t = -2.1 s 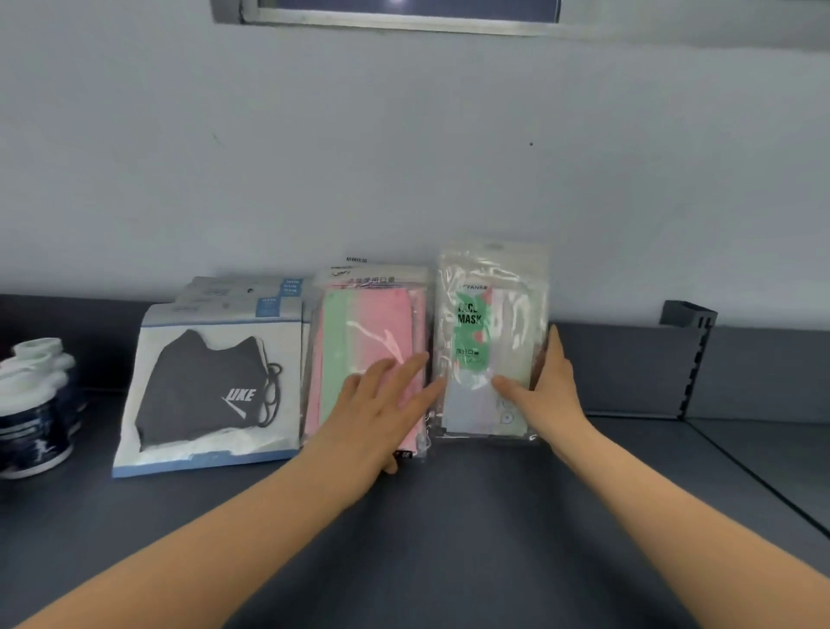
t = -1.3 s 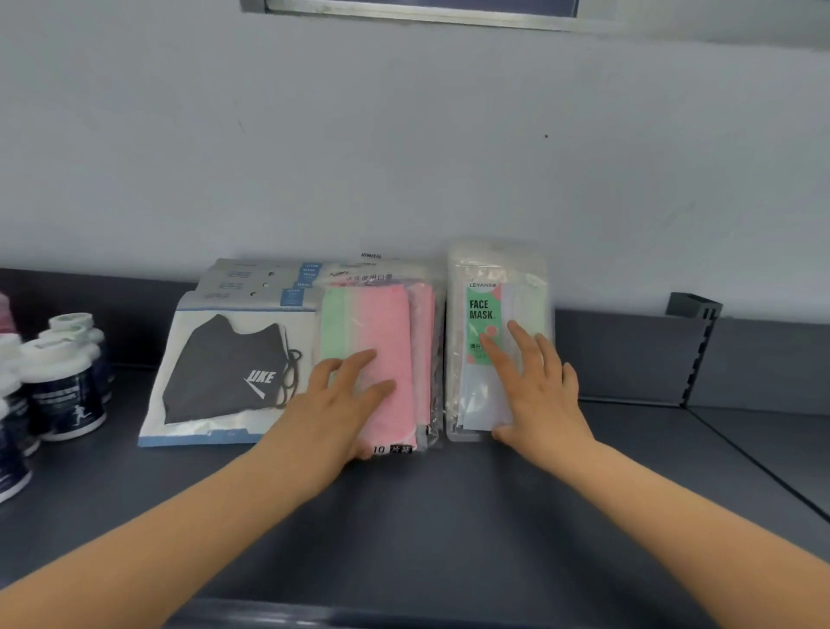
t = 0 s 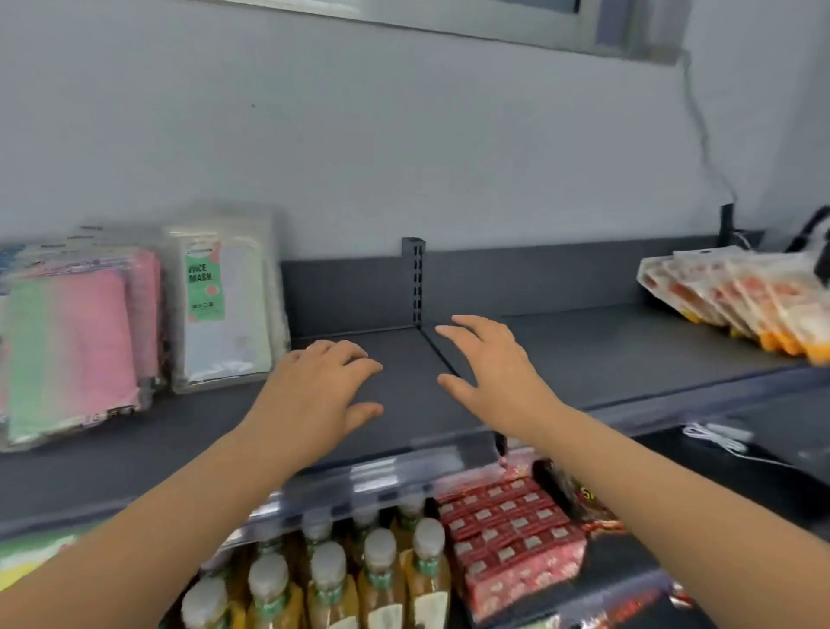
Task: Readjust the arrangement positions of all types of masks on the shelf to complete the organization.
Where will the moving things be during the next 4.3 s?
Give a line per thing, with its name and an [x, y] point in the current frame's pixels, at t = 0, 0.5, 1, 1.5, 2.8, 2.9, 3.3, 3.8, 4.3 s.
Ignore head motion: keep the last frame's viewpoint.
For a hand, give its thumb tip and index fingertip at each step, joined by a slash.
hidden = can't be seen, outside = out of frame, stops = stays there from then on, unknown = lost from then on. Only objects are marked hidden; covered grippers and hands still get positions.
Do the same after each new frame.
stack of white and orange mask packs: [785, 301] [785, 301] [785, 301] [786, 310] [724, 319] [713, 315] [664, 304] [586, 314] [449, 327]
left hand: [387, 402]/[386, 355] [727, 448]/[713, 399] [829, 364]/[810, 319] [797, 290]/[767, 268] [764, 298]/[750, 261] [751, 298]/[733, 261] [703, 288]/[679, 247] [624, 305]/[608, 261] [456, 323]/[415, 274]
right hand: [438, 371]/[435, 318] [817, 442]/[815, 381] outside [799, 333]/outside [781, 295]/[786, 269] [771, 295]/[769, 266] [709, 282]/[737, 243] [620, 295]/[641, 247] [479, 309]/[511, 246]

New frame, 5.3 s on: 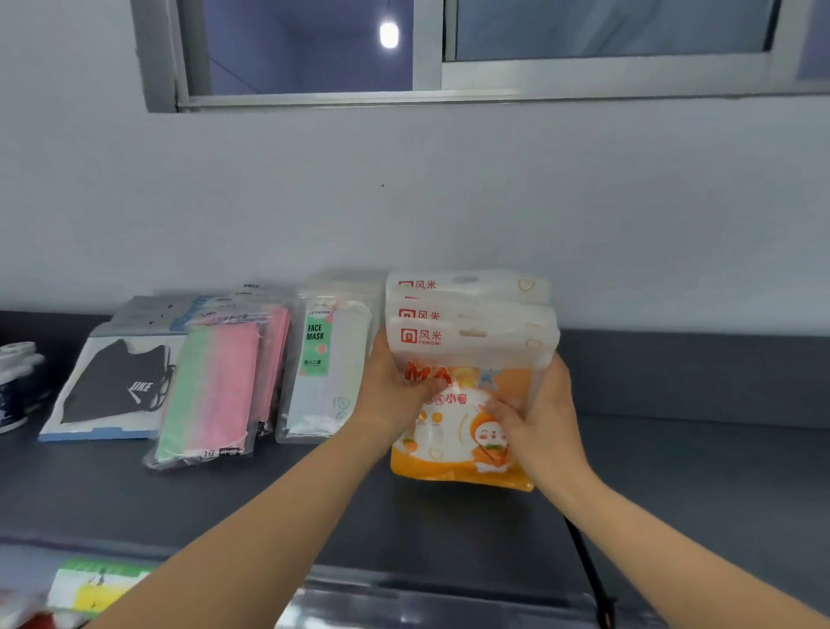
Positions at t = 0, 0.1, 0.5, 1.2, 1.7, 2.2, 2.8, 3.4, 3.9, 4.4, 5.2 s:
stack of white and orange mask packs: [469, 386] [465, 375] [465, 363] [464, 369] [470, 356] [459, 385] [488, 382] [458, 401] [439, 410] [442, 428] hidden
left hand: [446, 378]/[420, 331] [443, 370]/[420, 329] [448, 360]/[416, 310] [465, 413]/[419, 329] [468, 371]/[412, 308] [460, 374]/[404, 337] [476, 336]/[441, 325] [433, 367]/[399, 317] [489, 443]/[493, 412] [644, 513]/[660, 469] outside
right hand: [486, 396]/[524, 334] [477, 398]/[516, 325] [471, 396]/[508, 325] [464, 407]/[513, 360] [504, 344]/[480, 366] [492, 375]/[483, 381] [525, 383]/[516, 384] [498, 389]/[516, 384] [526, 414]/[556, 390] [750, 469]/[762, 430] outside

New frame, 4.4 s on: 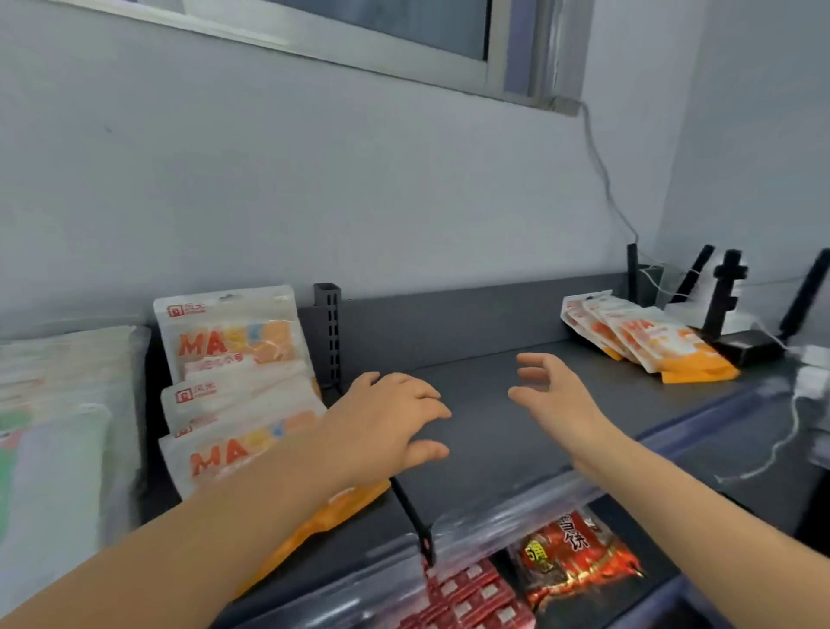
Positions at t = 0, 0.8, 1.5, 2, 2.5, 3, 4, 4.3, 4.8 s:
stack of white and orange mask packs: [648, 337] [648, 337] [640, 334] [640, 331] [645, 329] [631, 323] [590, 334] [609, 336] [663, 331]
left hand: [451, 444]/[457, 403] [726, 400]/[686, 349] [624, 341]/[584, 317] [620, 302]/[573, 295] [638, 309]/[620, 294] [624, 283]/[623, 275] [596, 349]/[581, 323] [602, 361]/[602, 334] [590, 369]/[570, 347]
right hand: [511, 385]/[514, 354] [789, 402]/[787, 367] [652, 366]/[668, 331] [657, 369]/[666, 334] [658, 346]/[668, 326] [667, 323]/[707, 285] [617, 357]/[601, 328] [640, 342]/[622, 328] [683, 340]/[677, 334]

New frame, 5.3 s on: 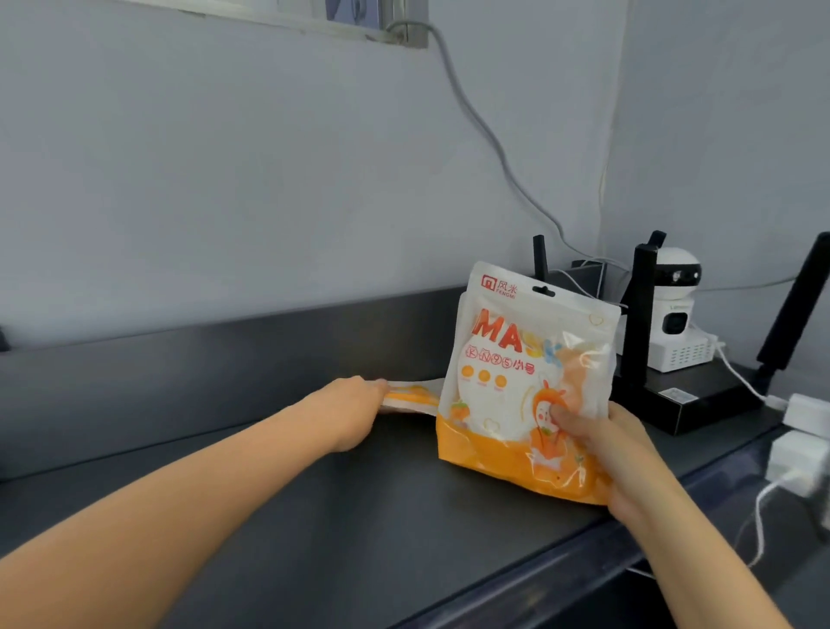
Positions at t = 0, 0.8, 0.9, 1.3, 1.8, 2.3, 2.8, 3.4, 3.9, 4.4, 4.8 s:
stack of white and orange mask packs: [529, 385] [429, 388] [424, 390] [329, 376] outside outside outside outside outside outside outside
single white and orange mask pack: [410, 397] [239, 277] [284, 361] [149, 407] outside hidden hidden outside outside outside outside
left hand: [363, 406]/[388, 384] [180, 421]/[208, 371] [212, 468]/[231, 390] outside unknown
right hand: [547, 408]/[553, 392] [454, 414]/[468, 402] [446, 416]/[455, 403] [317, 435]/[338, 403] outside outside outside outside unknown

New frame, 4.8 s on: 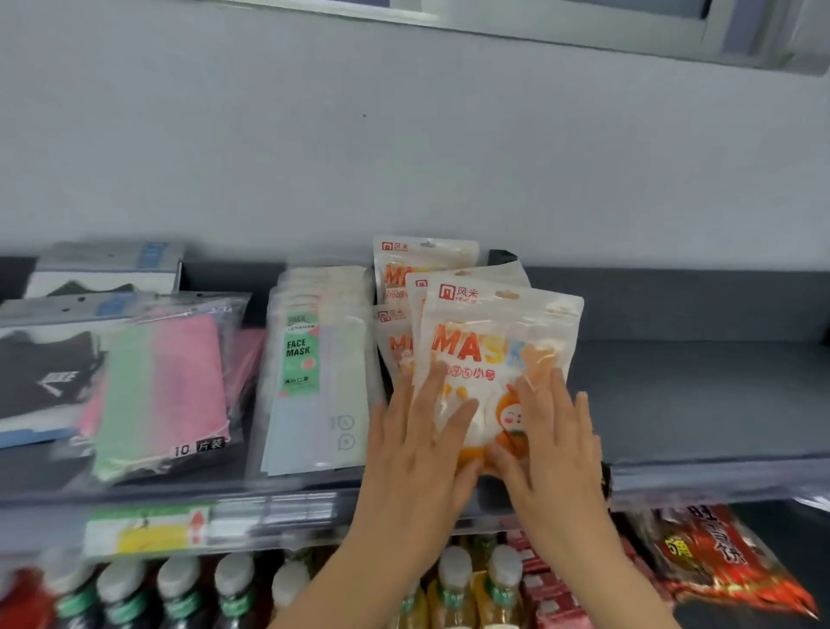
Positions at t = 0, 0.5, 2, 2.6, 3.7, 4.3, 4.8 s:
stack of pink and green mask packs: [162, 389] [162, 389] [162, 389] [202, 379] [191, 390] [218, 392] [227, 389]
stack of black mask packs: [49, 366] [49, 366] outside [10, 319] outside stops
left hand: [481, 464]/[468, 405] [344, 493]/[329, 459] outside outside [147, 398]/[144, 383] [152, 390]/[159, 391] [155, 380]/[152, 384]
right hand: [492, 441]/[532, 374] [411, 473]/[406, 420] outside [87, 437]/[115, 371] [111, 429]/[165, 362] [166, 397]/[205, 388] [192, 389]/[229, 372]

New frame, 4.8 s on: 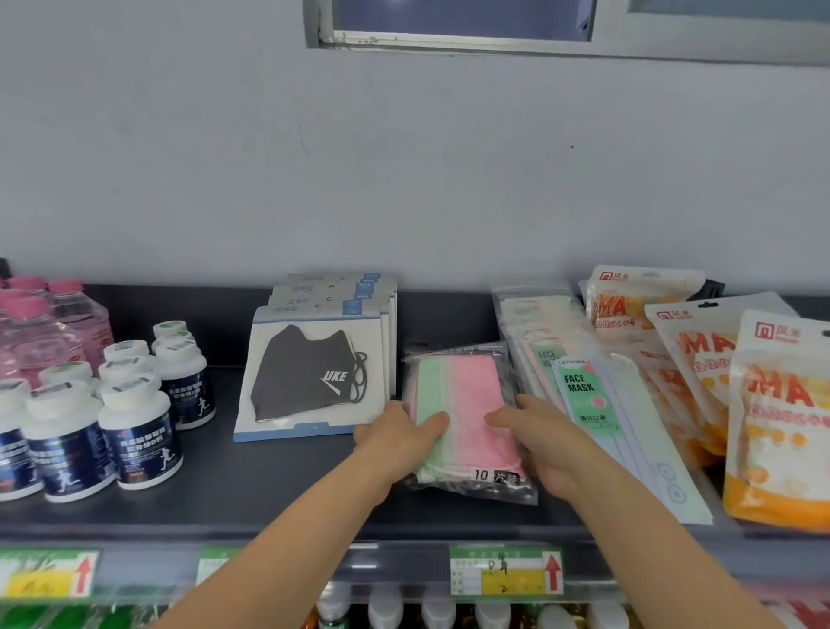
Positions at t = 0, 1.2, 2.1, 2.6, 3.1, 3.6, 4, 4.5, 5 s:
stack of pink and green mask packs: [464, 418] [449, 395] [456, 322] [446, 318] [450, 312] [447, 316] [452, 329] [456, 350] [451, 344]
left hand: [441, 411]/[417, 413] [443, 417]/[407, 368] [456, 342]/[435, 293] [419, 380]/[455, 321] [438, 387]/[462, 319] [443, 346]/[428, 276] [454, 361]/[427, 287] [445, 428]/[441, 344] [443, 424]/[446, 352]
right hand: [479, 421]/[488, 403] [464, 409]/[481, 357] [476, 343]/[496, 281] [471, 310]/[497, 253] [487, 320]/[495, 244] [478, 289]/[486, 243] [474, 310]/[486, 250] [459, 360]/[471, 283] [459, 393]/[484, 320]

